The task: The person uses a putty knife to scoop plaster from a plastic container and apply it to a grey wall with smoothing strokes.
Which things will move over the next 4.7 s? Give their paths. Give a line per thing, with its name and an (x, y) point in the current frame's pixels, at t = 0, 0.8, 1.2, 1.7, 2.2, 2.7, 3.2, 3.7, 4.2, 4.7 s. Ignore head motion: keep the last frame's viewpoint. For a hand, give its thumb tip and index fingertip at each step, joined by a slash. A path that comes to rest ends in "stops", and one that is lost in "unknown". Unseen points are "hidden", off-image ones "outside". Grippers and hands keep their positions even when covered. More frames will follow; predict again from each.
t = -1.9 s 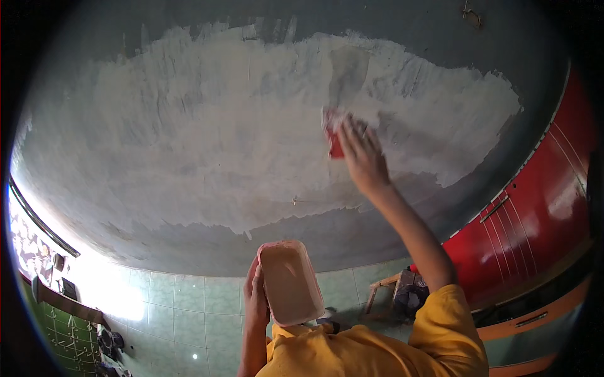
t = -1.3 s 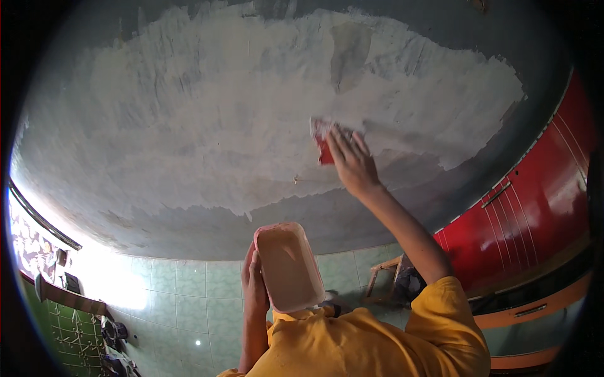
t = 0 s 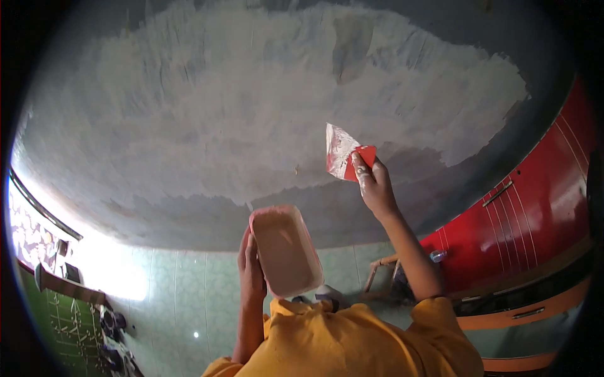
pink plastic container: (286, 251) (341, 270) (369, 295) (368, 300) (379, 300) (365, 307) (361, 311) (343, 304) (331, 281) (280, 258)
red putty knife: (347, 156) (379, 267) (395, 265) (414, 262) (389, 268) (412, 262) (401, 279) (375, 313) (373, 270) (352, 20)
left hand: (248, 232)/(259, 221) (299, 263)/(300, 248) (328, 290)/(332, 270) (345, 290)/(326, 270) (342, 301)/(344, 282) (340, 296)/(321, 275) (374, 289)/(342, 260) (346, 280)/(325, 267) (308, 261)/(308, 252) (250, 236)/(256, 225)
right hand: (351, 160)/(348, 156) (375, 272)/(369, 247) (376, 278)/(373, 262) (423, 264)/(425, 255) (388, 293)/(384, 269) (422, 256)/(421, 250) (404, 269)/(402, 254) (373, 307)/(363, 294) (386, 262)/(376, 253) (367, 39)/(362, 7)

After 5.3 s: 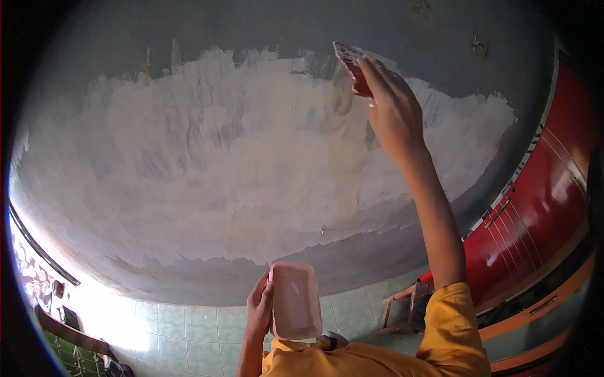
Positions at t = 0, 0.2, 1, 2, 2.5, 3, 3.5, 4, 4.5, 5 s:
pink plastic container: (295, 301) (295, 301) (292, 309) (284, 317) (282, 321) (278, 307) (302, 316) (350, 333) (373, 335) (364, 331)
red putty knife: (359, 70) (336, 142) (331, 72) (310, 98) (306, 94) (309, 280) (315, 311) (358, 327) (385, 325) (388, 309)
left hand: (270, 281)/(270, 270) (268, 281)/(270, 271) (268, 289)/(267, 279) (259, 300)/(256, 289) (253, 303)/(254, 291) (243, 299)/(251, 285) (283, 321)/(263, 305) (328, 337)/(312, 321) (356, 338)/(336, 322) (331, 331)/(332, 312)
right hand: (375, 89)/(364, 58) (353, 150)/(341, 128) (348, 89)/(338, 62) (328, 114)/(313, 86) (326, 106)/(313, 79) (317, 267)/(317, 266) (321, 316)/(319, 306) (359, 326)/(360, 316) (387, 324)/(389, 314) (401, 297)/(396, 295)

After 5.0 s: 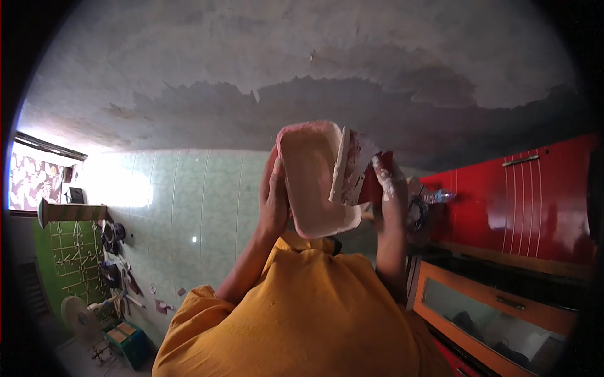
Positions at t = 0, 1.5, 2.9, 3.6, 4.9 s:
pink plastic container: (316, 179) (213, 127) (234, 121) (250, 131) (301, 153)
red putty knife: (359, 170) outside hidden outside outside
left hand: (272, 160)/(286, 142) (178, 117)/(192, 103) (199, 103)/(217, 93) (205, 124)/(217, 110) (260, 135)/(267, 122)
right hand: (379, 160)/(374, 156) outside unknown

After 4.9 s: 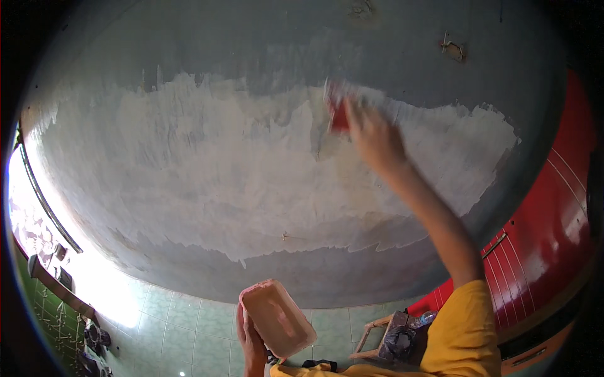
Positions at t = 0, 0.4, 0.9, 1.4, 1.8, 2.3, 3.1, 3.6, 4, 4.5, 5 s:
pink plastic container: (277, 319) (286, 321) (277, 323) (227, 318) (204, 319) (202, 317) (232, 326) (270, 348) (302, 368) outside (212, 361)
red putty knife: (342, 107) (371, 77) (314, 99) (291, 101) (267, 96) (263, 241) (243, 320) (277, 343) (323, 369) (328, 361) (277, 324)
left hand: (244, 306)/(249, 295) (252, 308)/(257, 296) (244, 312)/(249, 299) (191, 306)/(198, 293) (172, 304)/(182, 293) (171, 303)/(178, 293) (209, 316)/(211, 298) (249, 340)/(249, 321) (278, 361)/(274, 341) (252, 373)/(262, 355) (188, 346)/(197, 335)
right hand: (359, 120)/(352, 97) (383, 89)/(376, 68) (329, 109)/(322, 85) (309, 112)/(295, 87) (283, 111)/(272, 89) (267, 248)/(267, 238) (245, 324)/(252, 314) (276, 352)/(283, 346) (331, 367)/(336, 362) (341, 358)/(338, 353) (280, 325)/(284, 321)

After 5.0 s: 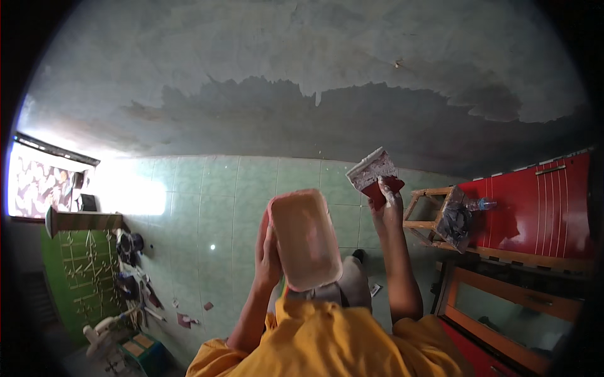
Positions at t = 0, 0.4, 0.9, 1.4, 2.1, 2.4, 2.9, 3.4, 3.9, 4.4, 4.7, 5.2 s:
pink plastic container: (305, 239) (287, 227) (275, 232) (272, 244) (278, 248) (280, 249) (283, 248) (285, 248) (288, 244) (288, 245) (288, 246) (282, 247)
red putty knife: (375, 177) (353, 110) (329, 124) (329, 118) (344, 113) (364, 94) (376, 91) (372, 106) (374, 100) (377, 117) (378, 85) (377, 82)
left hand: (270, 224)/(276, 203) (262, 220)/(267, 209) (250, 225)/(256, 218) (246, 237)/(251, 227) (251, 241)/(255, 231) (254, 241)/(258, 232) (255, 240)/(260, 229) (258, 237)/(263, 229) (261, 233)/(266, 224) (260, 236)/(265, 227) (262, 236)/(267, 227) (253, 239)/(260, 230)
right hand: (382, 178)/(382, 174) (349, 119)/(351, 104) (333, 132)/(329, 119) (337, 124)/(330, 110) (349, 121)/(344, 107) (366, 104)/(363, 87) (376, 103)/(376, 86) (378, 114)/(377, 98) (379, 111)/(378, 94) (381, 128)/(380, 111) (384, 96)/(380, 79) (379, 94)/(377, 76)

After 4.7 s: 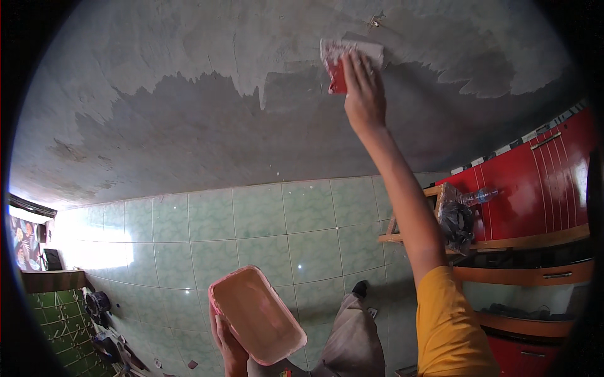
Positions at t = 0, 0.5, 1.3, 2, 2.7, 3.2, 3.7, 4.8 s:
pink plastic container: (257, 315) (249, 318) (248, 317) (249, 316) (271, 311) (289, 289) (435, 302) (507, 281)
red putty knife: (344, 63) (342, 58) (309, 103) (338, 120) (371, 89) (379, 137) (473, 258) (520, 233)
left hand: (216, 310)/(222, 293) (205, 316)/(213, 299) (206, 314)/(214, 300) (206, 312)/(213, 295) (226, 310)/(233, 294) (238, 275)/(244, 251) (415, 310)/(379, 252) (502, 308)/(482, 258)
right hand: (354, 77)/(347, 52) (348, 76)/(343, 48) (315, 115)/(310, 91) (348, 130)/(340, 109) (383, 101)/(381, 77) (383, 144)/(382, 134) (493, 252)/(479, 239) (520, 256)/(512, 227)

